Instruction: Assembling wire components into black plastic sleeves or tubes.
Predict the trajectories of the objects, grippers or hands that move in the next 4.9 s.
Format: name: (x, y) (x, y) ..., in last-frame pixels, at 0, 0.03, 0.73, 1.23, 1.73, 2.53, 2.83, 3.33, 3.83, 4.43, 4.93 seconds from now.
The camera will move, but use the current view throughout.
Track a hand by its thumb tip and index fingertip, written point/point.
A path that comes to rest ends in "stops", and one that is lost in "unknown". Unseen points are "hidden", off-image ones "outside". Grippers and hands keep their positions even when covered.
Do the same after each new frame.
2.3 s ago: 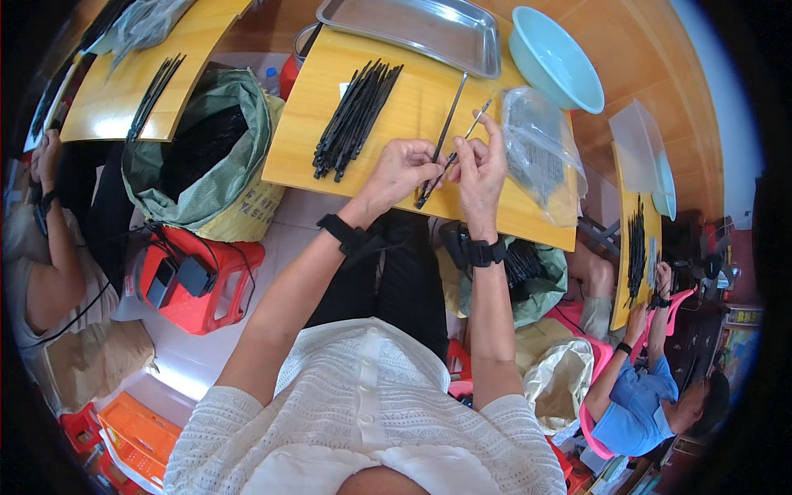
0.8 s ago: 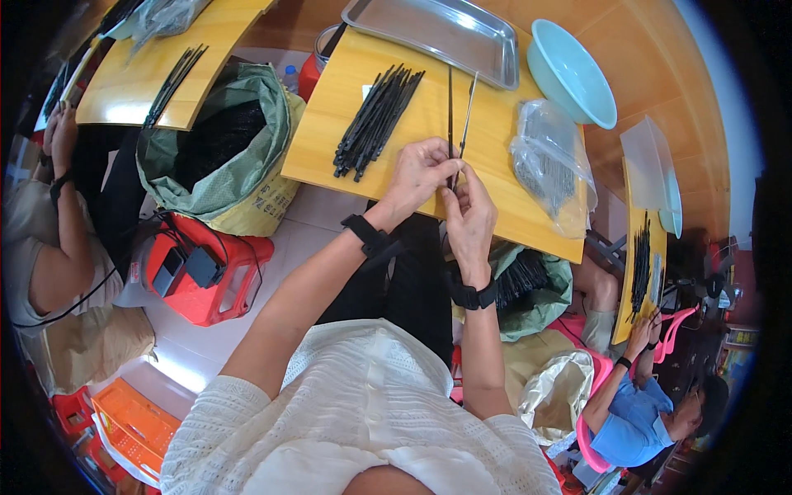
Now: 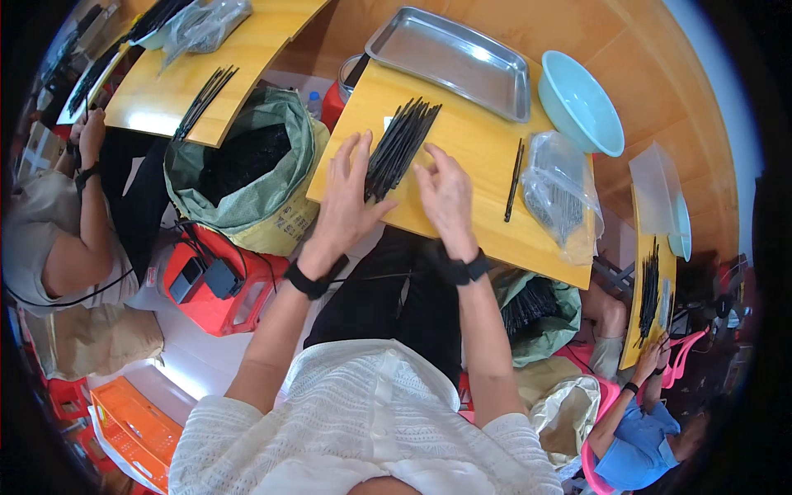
black hinged plastic rib: hidden hidden (445, 147) (453, 173) (455, 204) (485, 169) (489, 174) (491, 177) (487, 175) (488, 182) (481, 178)
left hand: (393, 195)/(384, 151) (387, 190)/(377, 141) (397, 185)/(396, 142) (389, 179)/(367, 135) (450, 234)/(456, 232) (477, 190)/(471, 189) (480, 197)/(474, 196) (482, 197)/(477, 197) (475, 197)/(472, 196) (475, 203)/(470, 202) (469, 201)/(464, 200)
right hand: (421, 173)/(431, 154) (412, 165)/(423, 146) (445, 187)/(453, 163) (455, 207)/(474, 182) (459, 245)/(472, 221) (483, 251)/(487, 243) (486, 251)/(480, 258) (470, 268)/(460, 253) (357, 339)/(353, 334) (209, 402)/(199, 392) (213, 408)/(202, 401)

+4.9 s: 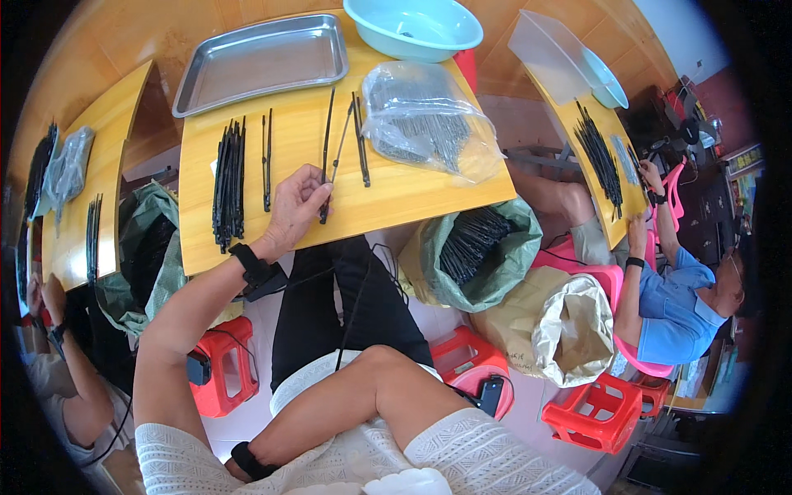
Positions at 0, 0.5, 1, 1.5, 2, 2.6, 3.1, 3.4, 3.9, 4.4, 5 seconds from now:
black hinged plastic rib: (330, 158) (327, 160) (330, 153) (316, 143) (310, 134) (313, 138) (334, 146) (342, 148) (348, 156) stops
thin metal wire: hidden hidden hidden hidden hidden hidden (361, 153) (363, 149) (341, 168) (340, 172) (340, 180)
left hand: (330, 187)/(325, 189) (326, 186)/(323, 187) (329, 178)/(328, 179) (319, 169)/(319, 167) (324, 174)/(317, 159) (319, 182)/(314, 158) (325, 190)/(322, 159) (328, 193)/(330, 163) (329, 195)/(332, 169) (329, 196)/(332, 169) (330, 197)/(327, 188)
right hand: (242, 475)/(233, 472) (267, 392)/(266, 386) (485, 142)/(485, 140) (489, 162)/(492, 169) (503, 189)/(500, 185) (353, 156)/(358, 151) (357, 159)/(361, 153) (352, 165)/(355, 157) (345, 165)/(346, 157) stops

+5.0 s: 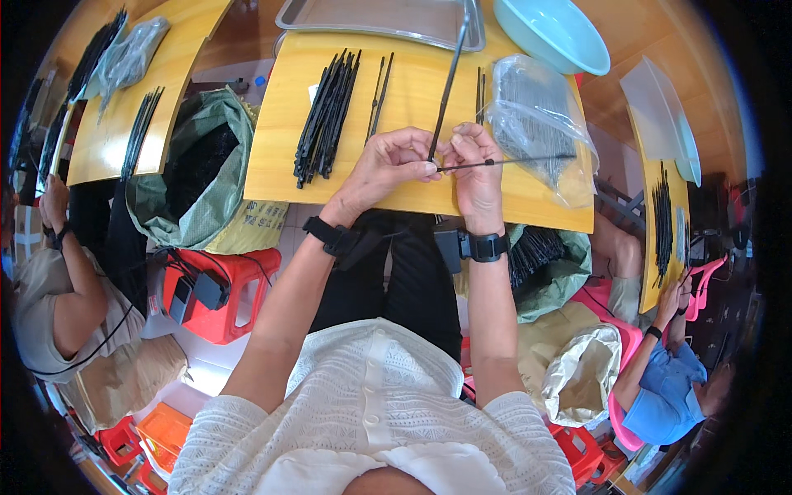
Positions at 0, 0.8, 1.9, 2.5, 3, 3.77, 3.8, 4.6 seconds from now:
black hinged plastic rib: (463, 136) (442, 121) (448, 122) (456, 126) (460, 129) (447, 125) (447, 125) (479, 105)
left hand: (435, 166)/(433, 155) (430, 147)/(433, 151) (437, 153)/(435, 143) (441, 158)/(437, 153) (444, 167)/(442, 159) (439, 164)/(444, 145) (439, 162)/(445, 144) (448, 167)/(441, 152)
right hand: (457, 136)/(458, 130) (481, 154)/(482, 131) (488, 128)/(492, 116) (486, 125)/(515, 108) (477, 125)/(508, 89) (468, 117)/(503, 86) (468, 116)/(503, 90) (487, 121)/(494, 120)

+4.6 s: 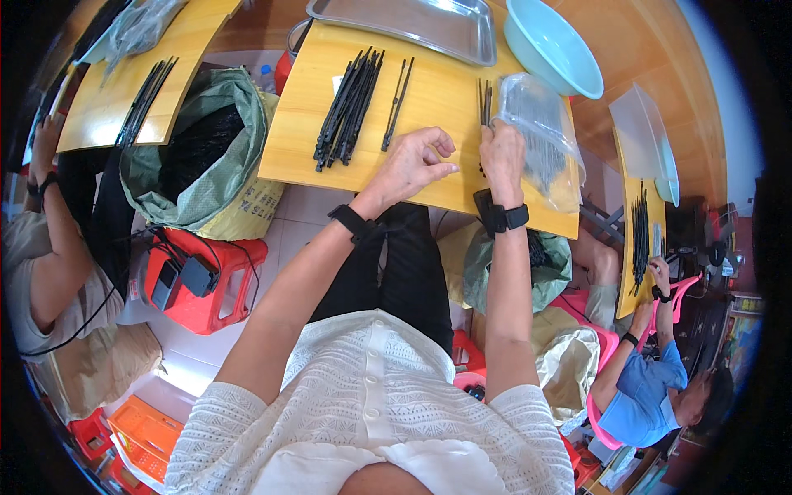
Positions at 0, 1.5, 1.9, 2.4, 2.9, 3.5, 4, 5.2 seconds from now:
black hinged plastic rib: (397, 103) (405, 89) (426, 131) (478, 136) (433, 97) (434, 98) (446, 102) (451, 105)
left hand: (453, 167)/(447, 152) (391, 125)/(392, 116) (401, 157)/(403, 149) (430, 195)/(435, 189) (428, 144)/(428, 138) (421, 142)/(423, 138) (432, 146)/(433, 142) (433, 151)/(439, 124)
right hand: (489, 129)/(494, 128) (480, 216)/(482, 208) (478, 197)/(477, 188) (453, 165)/(454, 150) (539, 171)/(542, 170) (559, 167)/(556, 168) (558, 212)/(553, 213) (486, 131)/(483, 125)

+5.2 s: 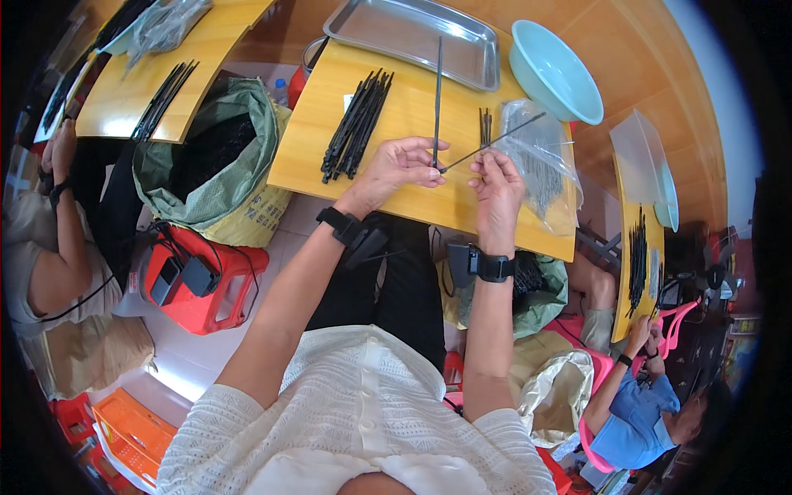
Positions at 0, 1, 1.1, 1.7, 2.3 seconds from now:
thin metal wire: (488, 153) (461, 161) (461, 161) (458, 156) hidden
left hand: (437, 171)/(445, 147) (440, 173)/(452, 148) (440, 173)/(452, 149) (440, 175)/(452, 149) (438, 164)/(440, 167)
right hand: (489, 156)/(486, 150) (460, 153)/(459, 142) stops

